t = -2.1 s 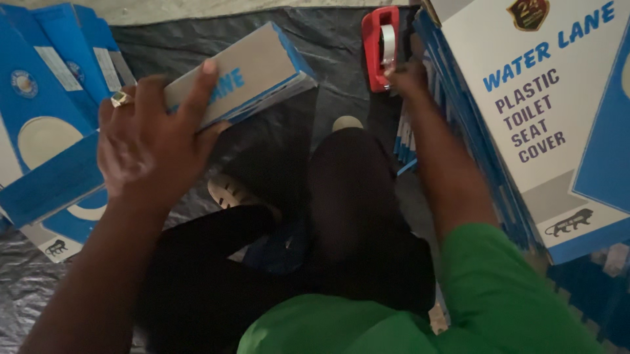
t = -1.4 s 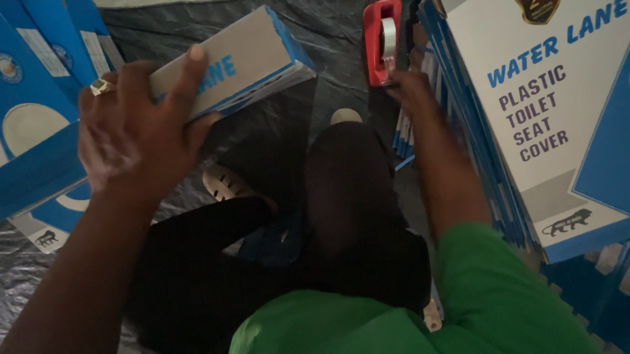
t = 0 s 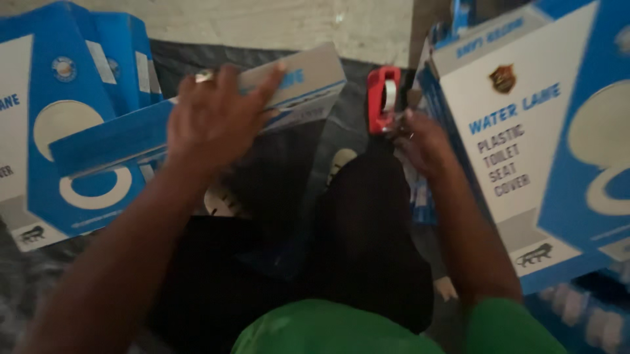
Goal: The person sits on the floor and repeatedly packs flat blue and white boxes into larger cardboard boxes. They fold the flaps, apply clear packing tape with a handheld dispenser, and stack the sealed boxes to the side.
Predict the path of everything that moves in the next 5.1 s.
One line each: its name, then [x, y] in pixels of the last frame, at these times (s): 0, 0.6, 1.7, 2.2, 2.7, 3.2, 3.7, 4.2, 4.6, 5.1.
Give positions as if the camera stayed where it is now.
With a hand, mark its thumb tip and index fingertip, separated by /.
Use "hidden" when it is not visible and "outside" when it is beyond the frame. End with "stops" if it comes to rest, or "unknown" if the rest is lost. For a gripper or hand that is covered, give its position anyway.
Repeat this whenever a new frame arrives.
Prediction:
left hand: [271, 117]/[279, 66] [281, 123]/[283, 74] [279, 127]/[287, 80] [282, 122]/[288, 78] [299, 104]/[317, 73] [294, 104]/[317, 74] [295, 104]/[303, 69] [302, 107]/[297, 74] [299, 103]/[293, 77] [294, 103]/[292, 71]
right hand: [410, 117]/[400, 121] [363, 88]/[358, 92] [343, 108]/[356, 72] [341, 106]/[336, 80] [331, 95]/[329, 89] [322, 93]/[339, 86] [325, 69]/[350, 58] [331, 54]/[333, 27] [326, 95]/[319, 75] [329, 96]/[304, 63]

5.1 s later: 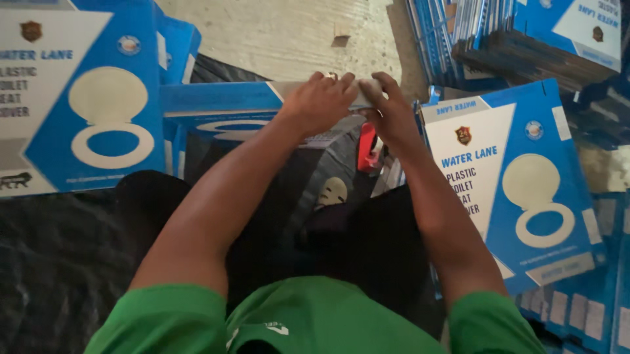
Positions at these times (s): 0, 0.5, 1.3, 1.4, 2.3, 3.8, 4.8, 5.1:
blue and white toilet seat cover box: [264, 110] [285, 123] [300, 135] [300, 134] [313, 109] [299, 98] [295, 101] [301, 101]
left hand: [345, 111]/[350, 88] [267, 126]/[286, 98] [293, 136]/[300, 107] [294, 135]/[300, 108] [285, 122]/[291, 94] [277, 123]/[286, 94] [265, 121]/[272, 93] [273, 116]/[278, 92]
right hand: [368, 113]/[361, 85] [371, 99]/[356, 79] [315, 126]/[307, 101] [315, 123]/[306, 99] [377, 159]/[377, 157] [375, 149]/[376, 149] [371, 158]/[367, 159] [369, 160]/[366, 161]

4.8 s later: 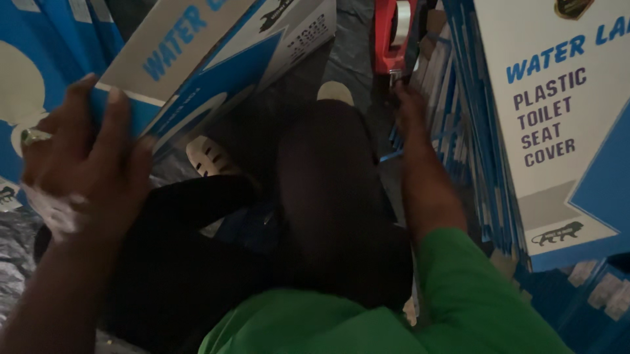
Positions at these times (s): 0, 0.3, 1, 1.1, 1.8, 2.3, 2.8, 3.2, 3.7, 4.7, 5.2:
blue and white toilet seat cover box: [187, 79] [191, 81] [152, 139] [150, 141] [189, 115] [207, 108] [189, 125] [194, 149] [151, 159] [125, 129] [160, 78]
left hand: [144, 135]/[117, 90] [144, 130]/[121, 90] [155, 175]/[137, 124] [147, 175]/[135, 125] [153, 173]/[142, 124] [162, 170]/[149, 120] [172, 167]/[154, 117] [176, 177]/[160, 130] [125, 224]/[86, 204] [109, 214]/[51, 203] [92, 205]/[55, 195]
right hand: [399, 80]/[394, 81] [394, 85]/[392, 85] [278, 126]/[277, 131] [244, 127]/[245, 126] [249, 98]/[258, 107] [268, 111]/[300, 91] [197, 64]/[211, 26] [231, 131]/[159, 103] [197, 121]/[126, 96] [130, 192]/[72, 178] [416, 109]/[416, 104]

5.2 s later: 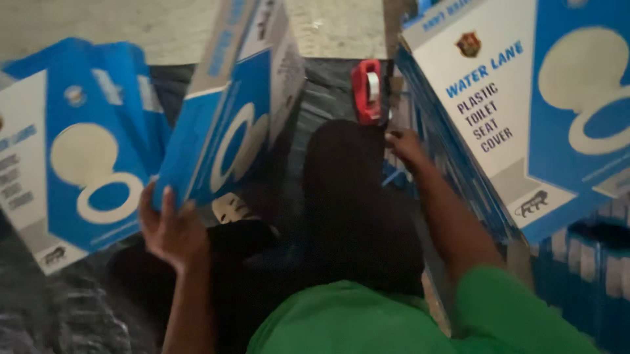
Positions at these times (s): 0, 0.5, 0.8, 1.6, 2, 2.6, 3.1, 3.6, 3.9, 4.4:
blue and white toilet seat cover box: [231, 113] [220, 131] [216, 136] [201, 138] [199, 141] [254, 100] [265, 95] [271, 91] [275, 88] [280, 95]
left hand: [186, 198]/[171, 186] [186, 202]/[172, 186] [186, 203]/[170, 188] [189, 203]/[165, 186] [183, 203]/[161, 188] [209, 195]/[187, 186] [215, 210]/[187, 199] [215, 210]/[187, 200] [213, 213]/[185, 202] [225, 213]/[201, 199]
right hand: [387, 133]/[387, 131] [363, 110]/[367, 106] [361, 110]/[369, 105] [366, 125]/[366, 123] [365, 128]/[363, 128] [394, 85]/[385, 92] [220, 176]/[224, 177] [235, 173]/[243, 174] [243, 175]/[248, 156] [222, 191]/[206, 157]

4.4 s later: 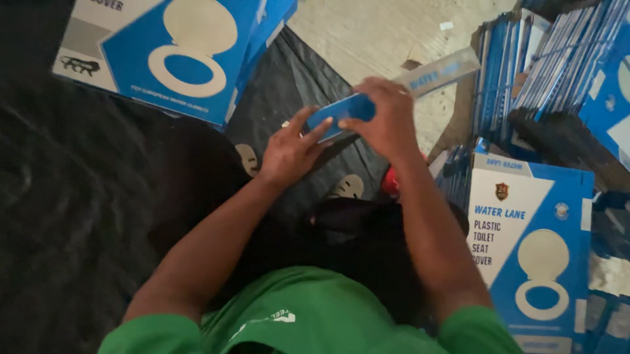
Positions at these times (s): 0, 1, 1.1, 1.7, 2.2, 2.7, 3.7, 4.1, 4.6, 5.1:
blue and white toilet seat cover box: [389, 98] [381, 98] [387, 93] outside [175, 31] [170, 0] stops
blue and white toilet seat cover box: [530, 251] [530, 251] [530, 251] [530, 251] [530, 251] [530, 251] [546, 246] [577, 267] [566, 132] [400, 123]
left hand: [326, 143]/[331, 117] [343, 110]/[342, 99] [359, 99]/[357, 83] [132, 8]/[133, 1] [194, 107]/[200, 108] [189, 108]/[190, 115] [276, 89]/[262, 79] [274, 92]/[260, 81] [306, 73]/[293, 33] [315, 55]/[295, 45]
right hand: [345, 125]/[365, 92] [369, 178]/[373, 173] [356, 195]/[357, 187] [348, 201]/[349, 195] [356, 211]/[359, 203] [390, 194]/[398, 188] [472, 310]/[473, 316] [512, 325]/[522, 337] [554, 238]/[580, 242] [438, 151]/[453, 131]

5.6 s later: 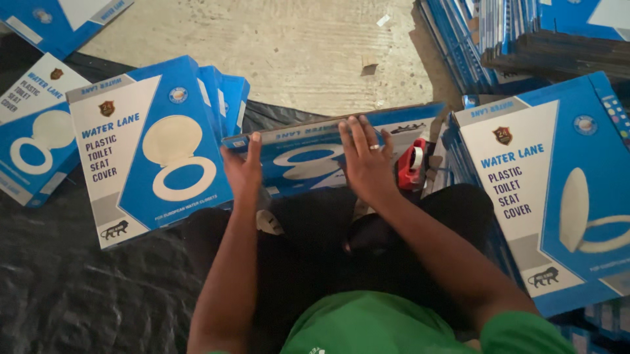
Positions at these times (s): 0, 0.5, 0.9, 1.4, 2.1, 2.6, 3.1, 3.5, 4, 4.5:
blue and white toilet seat cover box: [330, 152] [328, 155] [324, 157] [327, 159] [338, 153] [350, 154] [333, 138] [327, 150] [334, 156] [333, 149]
left hand: [258, 136]/[239, 138] [257, 135]/[230, 141] [262, 135]/[224, 143] [264, 142]/[227, 139] [269, 149]/[243, 129] [279, 166]/[263, 129] [263, 158]/[248, 127] [252, 162]/[237, 132] [258, 166]/[233, 140] [247, 157]/[232, 139]
right hand: [342, 158]/[344, 125] [335, 155]/[340, 126] [330, 156]/[337, 128] [324, 170]/[335, 139] [294, 160]/[285, 151] [283, 163]/[273, 152] [418, 149]/[440, 99] [396, 145]/[417, 113] [405, 149]/[433, 124] [431, 117]/[430, 115]

